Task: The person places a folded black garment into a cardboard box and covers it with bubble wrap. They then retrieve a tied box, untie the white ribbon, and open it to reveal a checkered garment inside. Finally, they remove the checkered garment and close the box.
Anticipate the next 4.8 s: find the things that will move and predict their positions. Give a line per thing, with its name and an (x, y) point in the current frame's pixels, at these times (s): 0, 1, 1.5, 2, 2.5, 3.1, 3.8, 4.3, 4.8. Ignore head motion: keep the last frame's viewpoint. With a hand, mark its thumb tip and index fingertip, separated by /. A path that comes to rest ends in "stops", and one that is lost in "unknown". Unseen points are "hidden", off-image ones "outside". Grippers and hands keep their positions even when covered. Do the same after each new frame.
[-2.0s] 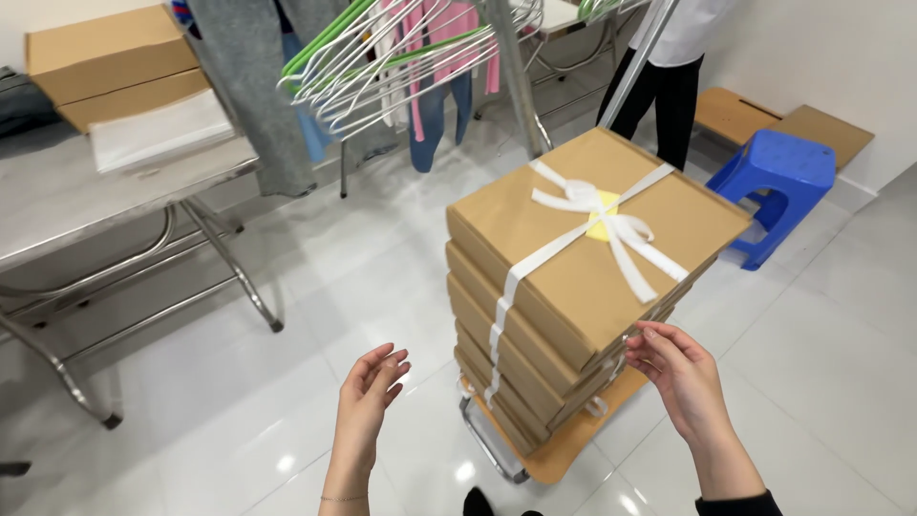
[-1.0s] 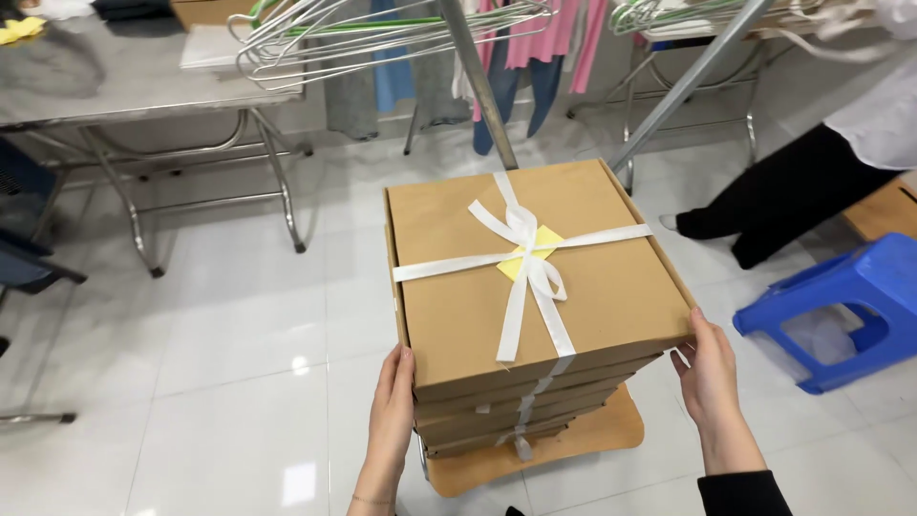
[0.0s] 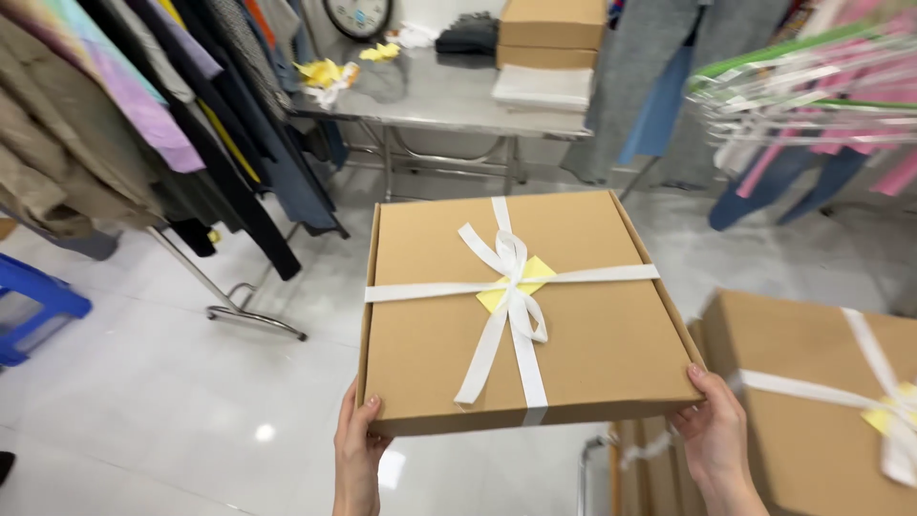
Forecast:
flat brown cardboard box: (521, 304) (389, 130) (394, 100) (415, 75) (421, 77) stops
long white ribbon: (512, 284) (383, 117) (393, 88) (414, 67) stops
folded yellow paper note: (516, 285) (382, 114) (390, 83) (413, 61) (417, 64) (422, 72) (391, 59) (345, 73) (361, 57)
left hand: (374, 400)/(376, 372) (311, 157)/(314, 163) (326, 106)/(333, 115) (353, 80)/(356, 90) (363, 100)/(361, 98) (416, 93)/(411, 92) (387, 74)/(383, 77) (333, 87)/(334, 89) (365, 79)/(368, 78)
right hand: (694, 371)/(698, 383) (484, 151)/(485, 157) (462, 133)/(466, 141) (474, 110)/(475, 119) (467, 96)/(474, 99) (447, 88)/(447, 88) (451, 87)/(451, 88) (411, 79)/(409, 79) (439, 65)/(438, 62)

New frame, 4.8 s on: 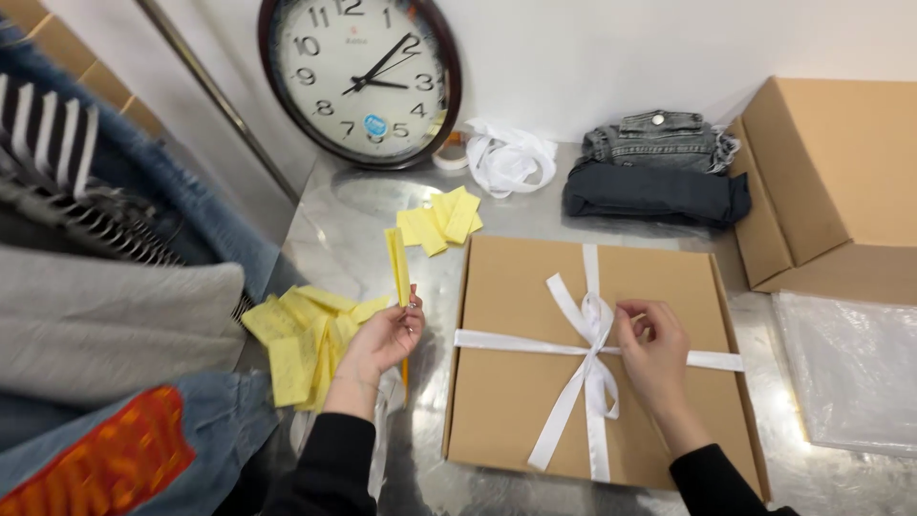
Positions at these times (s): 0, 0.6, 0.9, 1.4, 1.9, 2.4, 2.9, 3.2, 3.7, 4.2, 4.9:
folded yellow paper note: (397, 267) (415, 222) stops
left hand: (412, 308)/(415, 297) (444, 262)/(441, 252) (538, 322)/(545, 296) (483, 315)/(482, 315) (515, 406)/(509, 411) (580, 351)/(575, 346) (575, 324)/(579, 332) (576, 349)/(576, 344) (587, 347)/(584, 340) (578, 338)/(574, 338) (577, 340)/(574, 335)
right hand: (622, 314)/(620, 307) (616, 325)/(614, 319) (620, 327)/(619, 318) (628, 347)/(623, 336) (569, 350)/(582, 354) (717, 450)/(709, 442) (606, 351)/(610, 345) (605, 352)/(607, 340) (609, 350)/(613, 337) (611, 350)/(621, 331) (612, 351)/(620, 331)

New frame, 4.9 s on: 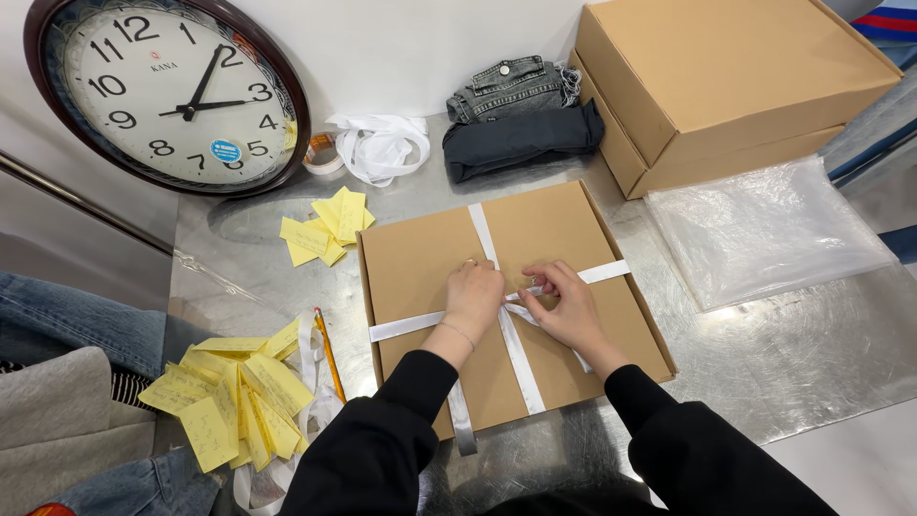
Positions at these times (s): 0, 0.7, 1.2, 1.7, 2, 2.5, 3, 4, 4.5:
long white ribbon: (503, 301) (496, 300) (481, 306) (485, 306) (481, 304) (475, 307) (479, 308) (472, 306) (468, 303)
left hand: (499, 296)/(495, 293) (488, 302)/(487, 306) (467, 308)/(462, 308) (483, 304)/(479, 302) (479, 301)/(471, 305) (462, 305)/(454, 304) (473, 303)/(468, 305) (465, 306)/(459, 305) (459, 302)/(452, 305)
right hand: (523, 295)/(524, 275) (523, 296)/(525, 273) (521, 291)/(522, 270) (520, 292)/(521, 271) (521, 292)/(522, 273) (521, 291)/(522, 275) (521, 293)/(522, 276) (568, 289)/(568, 277) (569, 293)/(568, 283)

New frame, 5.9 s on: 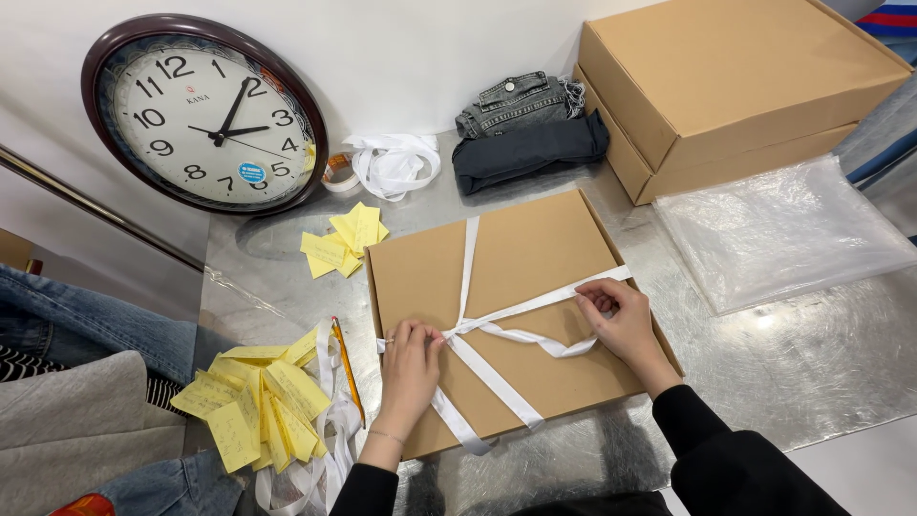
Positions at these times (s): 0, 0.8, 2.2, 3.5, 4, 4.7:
long white ribbon: (458, 330) (454, 318) (459, 315) (487, 308) (503, 306) (485, 248)
left hand: (440, 340)/(437, 343) (439, 306)/(441, 316) (404, 272)/(405, 280) (343, 352)/(343, 352) (305, 379)/(309, 361) (496, 271)/(503, 245)
right hand: (578, 300)/(579, 293) (581, 300)/(580, 293) (583, 298)/(584, 286) (723, 222)/(730, 223) (510, 312)/(504, 293) (500, 208)/(498, 214)

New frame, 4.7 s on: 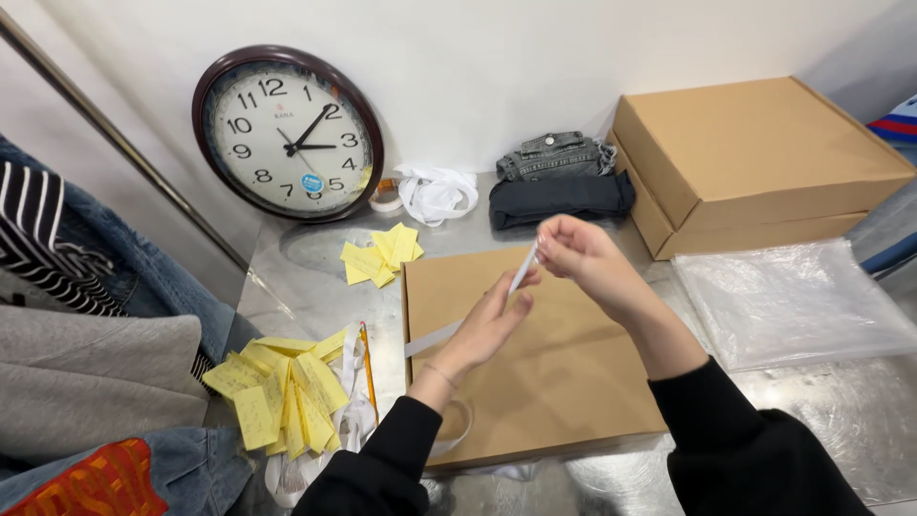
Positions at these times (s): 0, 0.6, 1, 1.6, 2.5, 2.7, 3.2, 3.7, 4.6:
long white ribbon: (521, 272) (549, 190) (535, 234) (533, 299) (620, 259) (588, 265) (614, 212) (554, 273) (595, 225)
left hand: (532, 291)/(536, 273) (575, 259)/(620, 295) (563, 280)/(571, 292) (468, 197)/(461, 207) (499, 299)/(483, 299) (654, 316)/(598, 201) (479, 209)/(491, 205) (538, 227)/(540, 264) (616, 323)/(612, 309)
right hand: (539, 239)/(537, 244) (579, 83)/(572, 85) (573, 149)/(548, 161) (596, 308)/(591, 379) (756, 168)/(725, 178) (618, 196)/(600, 222) (729, 189)/(721, 219) (557, 293)/(537, 204) (643, 97)/(625, 141)

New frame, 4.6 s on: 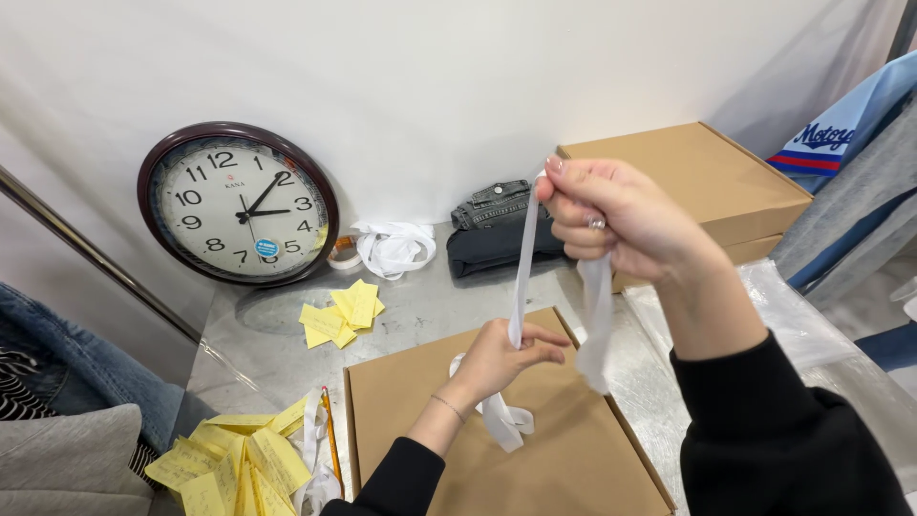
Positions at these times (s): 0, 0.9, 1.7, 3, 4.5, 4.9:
flat brown cardboard box: (487, 437) (487, 437) (487, 437) (487, 437) (496, 408) (500, 415)
long white ribbon: (533, 272) (449, 301) (501, 349) (384, 200) (389, 246) (389, 246)
left hand: (567, 361)/(563, 347) (358, 243)/(417, 235) (444, 398)/(451, 417) (408, 305)/(406, 301) (355, 486)/(341, 496) (381, 502)/(376, 509)
right hand: (552, 162)/(542, 199) (567, 317)/(563, 332) (529, 316)/(529, 336) (417, 232)/(417, 221) (590, 377)/(585, 379) (590, 368)/(585, 368)

